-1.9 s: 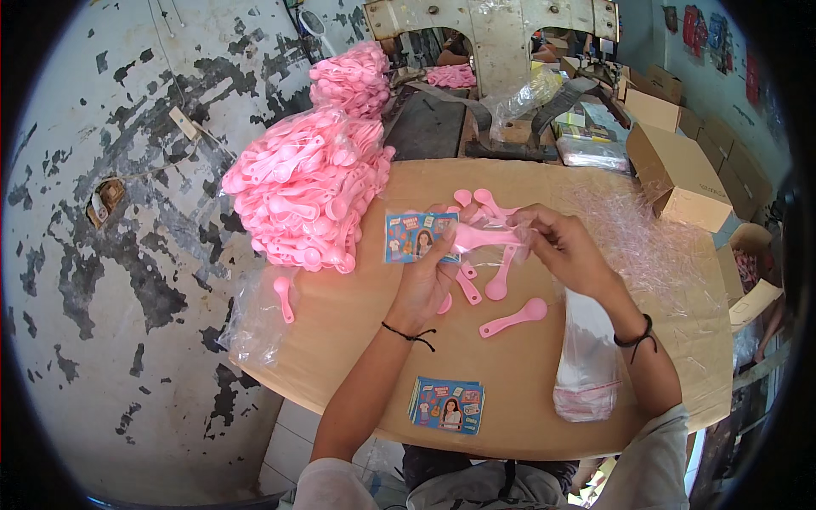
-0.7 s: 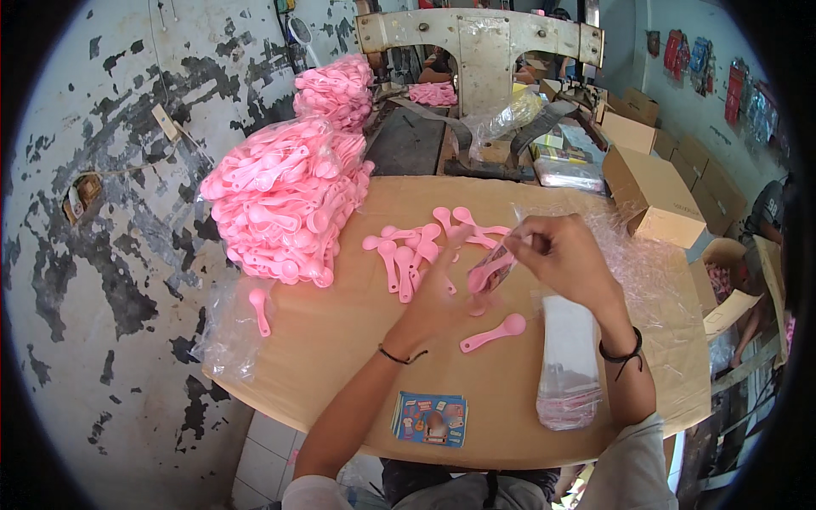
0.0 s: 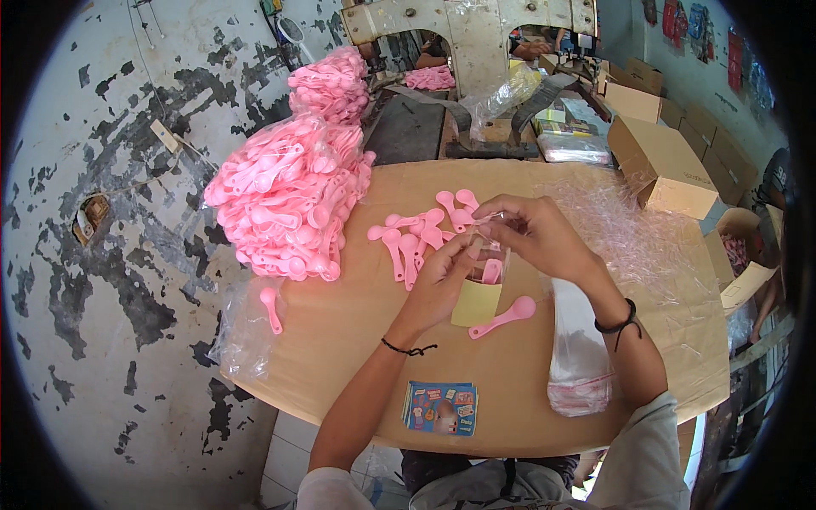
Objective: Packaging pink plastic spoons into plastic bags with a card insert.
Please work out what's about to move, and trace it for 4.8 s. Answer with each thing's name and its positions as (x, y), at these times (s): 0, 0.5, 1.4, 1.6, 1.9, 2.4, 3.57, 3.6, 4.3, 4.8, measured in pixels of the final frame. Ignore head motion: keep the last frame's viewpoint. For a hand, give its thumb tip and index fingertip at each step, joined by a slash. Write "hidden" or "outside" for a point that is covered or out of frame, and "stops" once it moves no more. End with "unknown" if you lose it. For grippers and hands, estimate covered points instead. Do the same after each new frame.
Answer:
clear plastic bag: (481, 274) (473, 287) (472, 277) (479, 276) (471, 258) (467, 266) (517, 296) (535, 308) hidden hidden
blue printed card with yellow back: (477, 303) (466, 316) (471, 299) (475, 302) (469, 288) (469, 293) (518, 305) (536, 318) hidden hidden
pink plastic spoon: (491, 272) (486, 281) (483, 263) (492, 265) (482, 250) (463, 248) hidden hidden hidden hidden
left hand: (481, 253)/(492, 243) (465, 250)/(474, 237) (454, 233)/(469, 226) (472, 248)/(486, 251) (451, 227)/(478, 232) (440, 225)/(469, 229) (486, 266)/(480, 245) (483, 265)/(479, 243) (559, 372)/(577, 348) (556, 378)/(574, 349)
right hand: (490, 230)/(481, 214) (484, 239)/(477, 225) (611, 190)/(603, 184) (637, 153)/(630, 137) (489, 245)/(486, 238) (480, 244)/(476, 242) (532, 265)/(532, 263) (550, 278)/(551, 278) (672, 402)/(672, 390) (615, 343)/(619, 345)

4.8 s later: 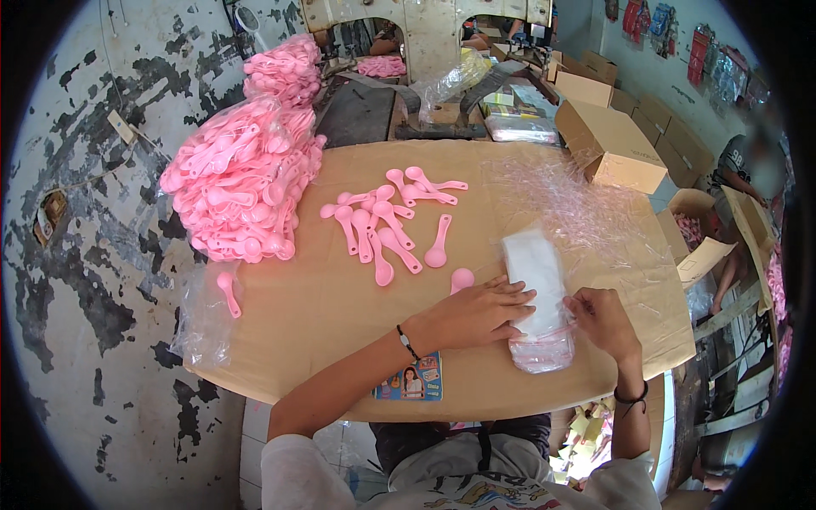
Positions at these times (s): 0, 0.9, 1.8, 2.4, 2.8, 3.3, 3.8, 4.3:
clear plastic bag: (537, 300) (351, 202) (344, 203) (390, 216) (404, 213) (365, 207) (358, 201) (357, 199)
blue printed card with yellow back: (412, 380) (408, 376) (426, 211) (420, 216) (414, 213) (338, 203) stops
pink plastic spoon: (460, 280) (460, 280) (460, 280) (460, 280) (460, 280) (460, 280) (448, 190) (455, 160)
left hand: (516, 339)/(531, 310) (382, 188)/(398, 183) (391, 197)/(392, 188) (415, 206)/(424, 205) (369, 187)/(395, 168) (360, 192)/(362, 172) (349, 191)/(351, 170) (347, 189)/(353, 169)
right hand: (571, 304)/(575, 307) (419, 368)/(420, 344) (436, 218)/(430, 212) (429, 221)/(422, 220) (426, 214)/(420, 214) (455, 294)/(440, 285) (480, 186)/(476, 188) (499, 146)/(497, 158)

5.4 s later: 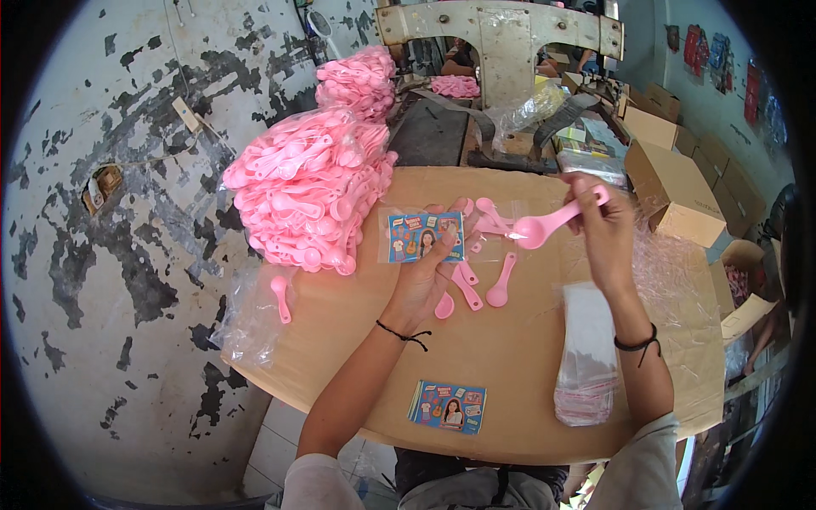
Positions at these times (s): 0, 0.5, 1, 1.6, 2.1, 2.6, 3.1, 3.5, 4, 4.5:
clear plastic bag: (449, 235) (464, 248) (557, 234) (517, 283) (501, 295) (483, 326) (488, 292) (486, 283) (502, 311) (495, 278)
blue printed card with yellow back: (426, 237) (442, 250) (541, 248) (510, 321) (495, 320) (471, 344) (485, 315) (485, 302) (506, 328) (494, 296)
pink plastic spoon: (556, 218) (491, 238) (570, 228) (500, 290) (492, 288) (498, 306) (488, 283) (480, 267) (487, 294) (486, 261)
left hand: (447, 229)/(441, 204) (477, 244)/(469, 218) (483, 245)/(483, 215) (529, 298)/(538, 278) (492, 259)/(504, 257) (498, 279)/(507, 275) (487, 257)/(497, 258) (478, 248)/(489, 248) (467, 231)/(482, 229) (484, 251)/(492, 238)
right hand: (578, 179)/(562, 183) (535, 217)/(521, 218) (575, 204)/(581, 208) (535, 218)/(531, 217) (519, 246)/(514, 231) (511, 274)/(510, 262) (629, 210)/(622, 195) (513, 260)/(506, 244) (501, 282)/(488, 267) (511, 251)/(503, 248)

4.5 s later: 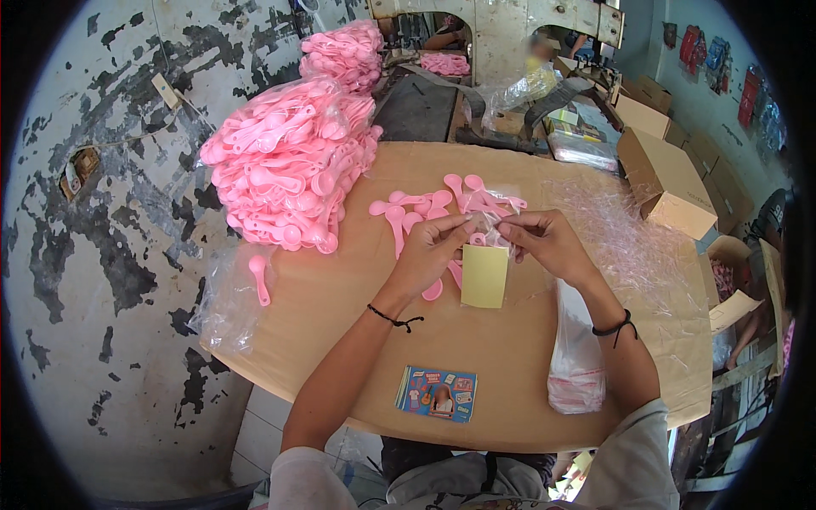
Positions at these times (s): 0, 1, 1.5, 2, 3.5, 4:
clear plastic bag: (486, 258) (485, 269) (488, 265) (642, 443) hidden hidden
blue printed card with yellow back: (485, 277) (484, 277) (485, 272) (639, 449) hidden hidden
clear plastic bag: hidden hidden hidden (578, 339) (543, 259) (432, 209)
left hand: (475, 229)/(482, 216) (466, 243)/(482, 242) (480, 263)/(477, 244) (509, 293)/(519, 274) (546, 274)/(559, 268) (455, 205)/(468, 200)
right hand: (503, 229)/(495, 226) (526, 247)/(509, 247) (526, 234)/(515, 228) (654, 428)/(655, 420) (570, 260)/(568, 260) (455, 389)/(466, 373)

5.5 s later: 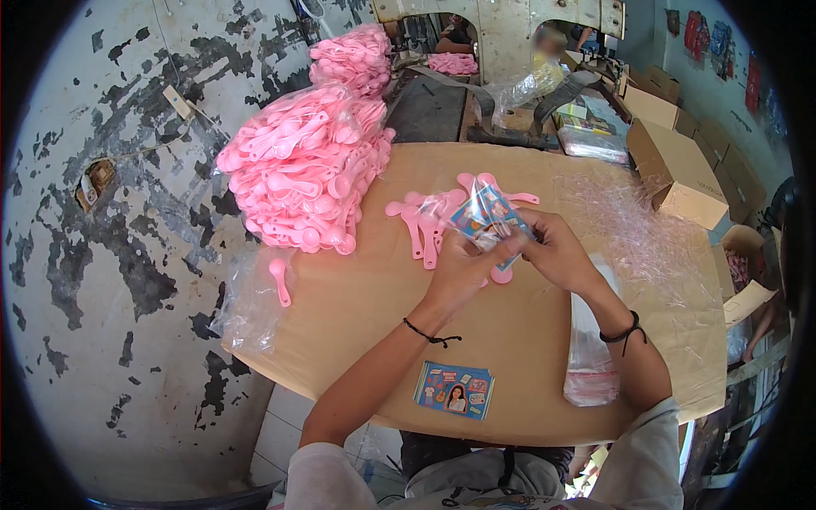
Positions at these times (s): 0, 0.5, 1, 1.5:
clear plastic bag: (469, 214) (472, 227) (440, 211) (426, 209)
blue printed card with yellow back: (491, 223) (475, 232) (421, 209) (410, 209)
pink plastic spoon: (502, 270) (502, 270) (501, 259) (542, 219)
left hand: (509, 238)/(510, 223) (484, 224)/(494, 185) (452, 204)/(447, 172) (438, 200)/(434, 171)
right hand: (506, 236)/(494, 229) (500, 235)/(493, 237) (523, 245)/(517, 234) (559, 230)/(553, 215)

